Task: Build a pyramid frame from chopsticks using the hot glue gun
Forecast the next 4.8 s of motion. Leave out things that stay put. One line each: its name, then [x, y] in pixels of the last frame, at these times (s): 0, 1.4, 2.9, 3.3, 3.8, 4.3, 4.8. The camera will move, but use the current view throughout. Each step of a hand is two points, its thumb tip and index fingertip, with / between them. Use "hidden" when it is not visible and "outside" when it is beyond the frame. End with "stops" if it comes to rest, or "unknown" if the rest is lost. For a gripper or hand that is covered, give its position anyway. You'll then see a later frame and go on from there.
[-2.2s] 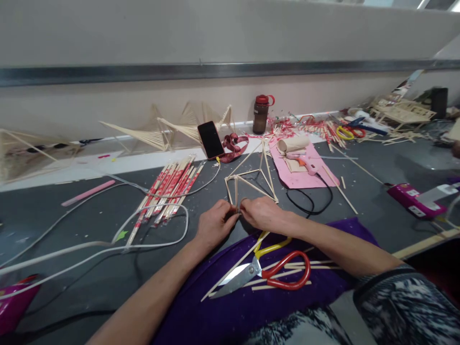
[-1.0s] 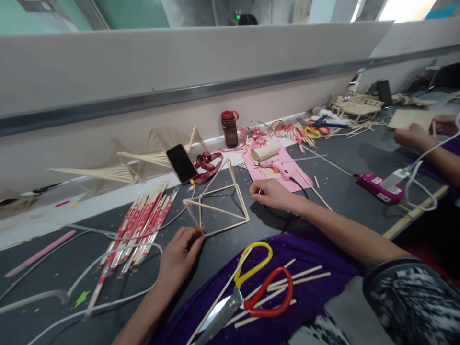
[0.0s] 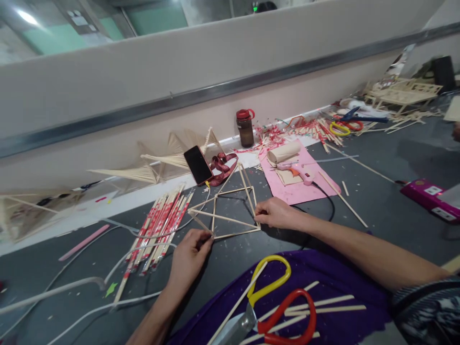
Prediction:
left hand: [212, 240]/[212, 239] [213, 239]/[214, 239] [211, 207]/[215, 202] [223, 200]/[224, 194] stops

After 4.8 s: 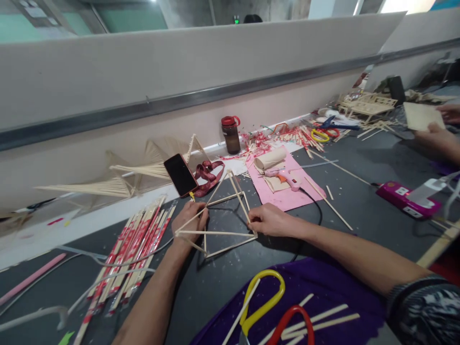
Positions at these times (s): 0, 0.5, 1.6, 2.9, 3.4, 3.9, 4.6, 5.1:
chopstick pyramid frame: [221, 220] [219, 216] [220, 214] [224, 220] [224, 223] [223, 223] [233, 219] [231, 219]
right hand: [251, 227]/[251, 231] [250, 223]/[250, 224] [297, 184]/[293, 184] [249, 210]/[245, 211] [247, 211]/[238, 210] [242, 214]/[237, 212] [246, 203]/[242, 200] [246, 205]/[242, 202]

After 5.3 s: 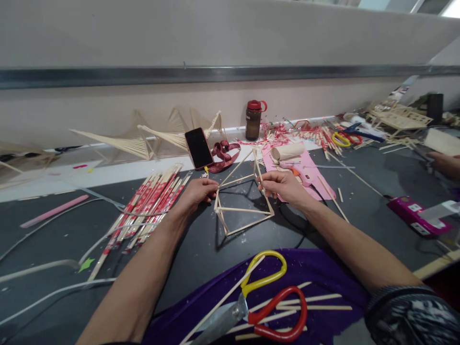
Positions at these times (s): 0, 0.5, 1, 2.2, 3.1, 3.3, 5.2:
white charging cable: [153, 215] [153, 215] [153, 215] [162, 248] [150, 242] [152, 251] [181, 201]
left hand: [221, 188]/[219, 187] [219, 185]/[219, 183] [206, 191]/[207, 188] [181, 212]/[186, 208] [164, 205]/[164, 202] [185, 204]/[186, 204] unknown

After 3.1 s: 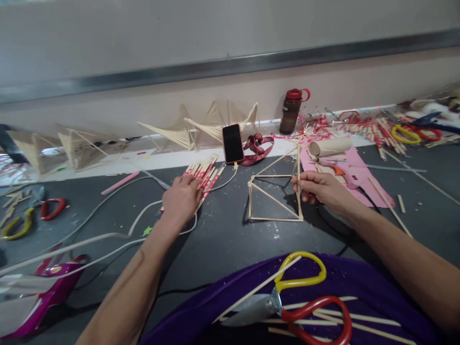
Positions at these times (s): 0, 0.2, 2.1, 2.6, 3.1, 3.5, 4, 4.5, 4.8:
black smartphone: [233, 143] [233, 143] hidden [209, 148] [197, 166] [200, 167] [197, 164] stops
red lanyard: [258, 148] [258, 148] [258, 148] [246, 146] [240, 151] [239, 151] [248, 145] [207, 154] [208, 152]
white charging cable: [195, 219] [197, 227] [219, 187] [191, 221] [185, 229] [180, 201] stops
left hand: [204, 190]/[203, 187] [221, 191]/[221, 191] unknown

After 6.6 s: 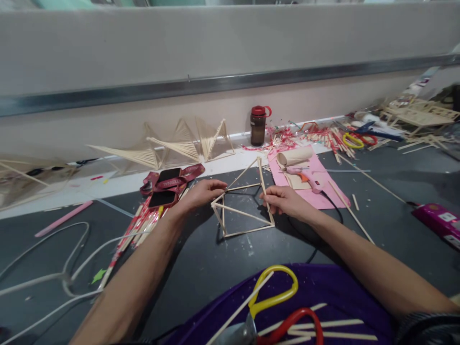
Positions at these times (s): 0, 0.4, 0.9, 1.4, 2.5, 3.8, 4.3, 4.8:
chopstick pyramid frame: [244, 202] [241, 203] [225, 198] [224, 202] [224, 214] [223, 217] [228, 194] hidden
left hand: [226, 193]/[229, 189] [228, 193]/[230, 188] [209, 190]/[209, 188] [210, 192]/[209, 191] [209, 199]/[211, 202] [210, 199]/[211, 203] [214, 184]/[215, 185] unknown
right hand: [264, 199]/[261, 202] [259, 198]/[256, 202] [264, 185]/[259, 187] [241, 170]/[235, 170] [221, 172]/[217, 174] [243, 179]/[242, 179] [264, 186]/[263, 187] [264, 182]/[260, 184]

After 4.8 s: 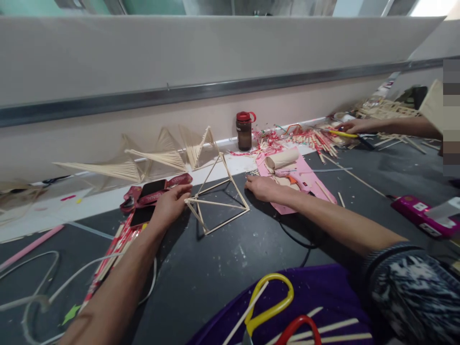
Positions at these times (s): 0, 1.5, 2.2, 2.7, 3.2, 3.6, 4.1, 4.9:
chopstick pyramid frame: hidden [220, 197] [215, 207] [214, 211] [217, 214] stops
right hand: [254, 188]/[250, 189] [266, 205]/[261, 204] [244, 229]/[241, 227] [257, 219]/[254, 218] [259, 234]/[255, 228] [255, 237]/[254, 232] [252, 236]/[252, 233] [254, 232]/[254, 230]

